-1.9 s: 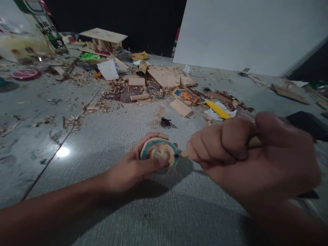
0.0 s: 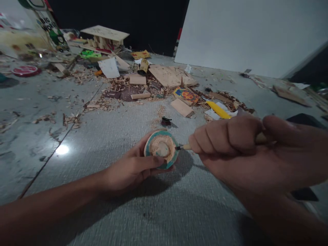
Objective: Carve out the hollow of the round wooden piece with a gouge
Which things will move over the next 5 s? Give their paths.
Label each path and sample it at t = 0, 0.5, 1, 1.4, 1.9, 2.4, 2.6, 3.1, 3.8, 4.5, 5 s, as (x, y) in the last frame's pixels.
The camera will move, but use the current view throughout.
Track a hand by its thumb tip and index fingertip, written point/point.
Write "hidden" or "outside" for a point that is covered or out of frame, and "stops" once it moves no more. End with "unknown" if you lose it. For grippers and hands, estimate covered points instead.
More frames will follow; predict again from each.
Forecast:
round wooden piece with teal rim: (161, 150) (159, 148) (156, 145) (153, 142) (153, 143) (159, 150) (162, 156) (163, 157) (166, 165) (166, 162) (165, 160)
wooden-handled gouge: (220, 143) (201, 150) (196, 154) (190, 159) (189, 138) (206, 135) (206, 141) (207, 146) (206, 135) (222, 147) (217, 147)
left hand: (167, 159)/(168, 139) (165, 159)/(163, 129) (162, 156)/(160, 130) (161, 153)/(157, 132) (161, 154)/(156, 132) (167, 153)/(162, 129) (169, 158)/(166, 134) (174, 161)/(173, 165) (182, 171)/(172, 161) (181, 172)/(168, 178) (180, 171)/(168, 177)
right hand: (265, 108)/(257, 150) (229, 115)/(227, 160) (228, 136)/(218, 166) (214, 145)/(208, 175) (205, 122)/(210, 139) (245, 97)/(231, 139) (254, 99)/(239, 145) (226, 108)/(236, 148) (234, 102)/(237, 130) unknown

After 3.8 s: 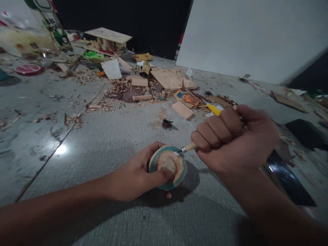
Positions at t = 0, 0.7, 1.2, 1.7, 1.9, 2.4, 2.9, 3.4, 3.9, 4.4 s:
round wooden piece with teal rim: (168, 167) (168, 164) (167, 162) (148, 112) (119, 72) (116, 115) (183, 146) (192, 154) (181, 161) (159, 108)
wooden-handled gouge: (208, 139) (225, 151) (220, 151) (299, 134) outside hidden hidden (281, 136) (207, 134) (221, 124)
left hand: (183, 173)/(173, 163) (183, 174)/(170, 181) (182, 173)/(169, 179) (160, 127)/(162, 87) (141, 88)/(134, 69) (126, 119)/(126, 105) (182, 161)/(191, 147) (193, 158)/(198, 136) (188, 174)/(193, 146) (164, 104)/(172, 91)

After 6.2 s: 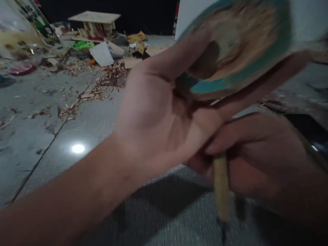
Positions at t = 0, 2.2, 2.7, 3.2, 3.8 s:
round wooden piece with teal rim: (233, 46) (156, 129) (156, 127) stops
wooden-handled gouge: (221, 176) hidden (188, 155) (193, 155) (200, 155)
left hand: (171, 101)/(247, 55) (154, 108)/(174, 108) (154, 104)/(178, 104) (149, 103)/(164, 107) (153, 103)/(171, 110)

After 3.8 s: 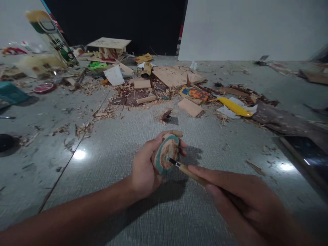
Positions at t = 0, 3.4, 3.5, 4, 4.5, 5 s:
round wooden piece with teal rim: (167, 154) (174, 159) (174, 159) (170, 156) (168, 157) (173, 156)
wooden-handled gouge: (208, 184) hidden (204, 178) (194, 169) (209, 179) (198, 179)
left hand: (166, 135)/(180, 139) (177, 142)/(189, 145) (177, 141)/(188, 145) (169, 138)/(190, 146) (168, 136)/(197, 144) (169, 135)/(185, 139)

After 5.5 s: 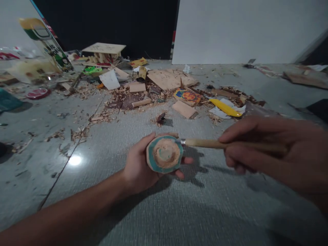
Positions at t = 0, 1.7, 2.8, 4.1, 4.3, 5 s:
round wooden piece with teal rim: (165, 154) (164, 155) (167, 163) (167, 162) (166, 162) (168, 166)
wooden-handled gouge: (228, 146) (196, 115) (185, 127) (192, 124) (194, 127) (183, 126)
left hand: (159, 134)/(180, 139) (159, 134)/(179, 150) (170, 146)/(186, 153) (164, 140)/(188, 153) (162, 139)/(188, 157) (166, 144)/(189, 158)
right hand: (218, 151)/(217, 145) (227, 49)/(217, 110) (194, 94)/(203, 112) (207, 81)/(218, 111) (216, 75)/(232, 120) (190, 82)/(201, 110)

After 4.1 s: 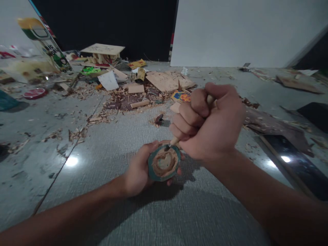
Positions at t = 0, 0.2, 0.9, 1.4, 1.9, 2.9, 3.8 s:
round wooden piece with teal rim: (164, 162) (164, 162) (165, 165) (167, 167) (169, 168) (168, 170) (165, 164)
wooden-handled gouge: (188, 125) (189, 128) (180, 127) (180, 128) (180, 129) (180, 130) (192, 129)
left hand: (161, 140)/(185, 153) (160, 139)/(185, 157) (164, 144)/(186, 158) (165, 147)/(187, 160) (171, 148)/(188, 164) (170, 148)/(187, 165) (163, 142)/(189, 165)
right hand: (202, 85)/(212, 113) (209, 80)/(223, 122) (186, 85)/(196, 112) (184, 89)/(197, 112) (179, 88)/(193, 111) (178, 89)/(192, 111) (209, 79)/(225, 121)

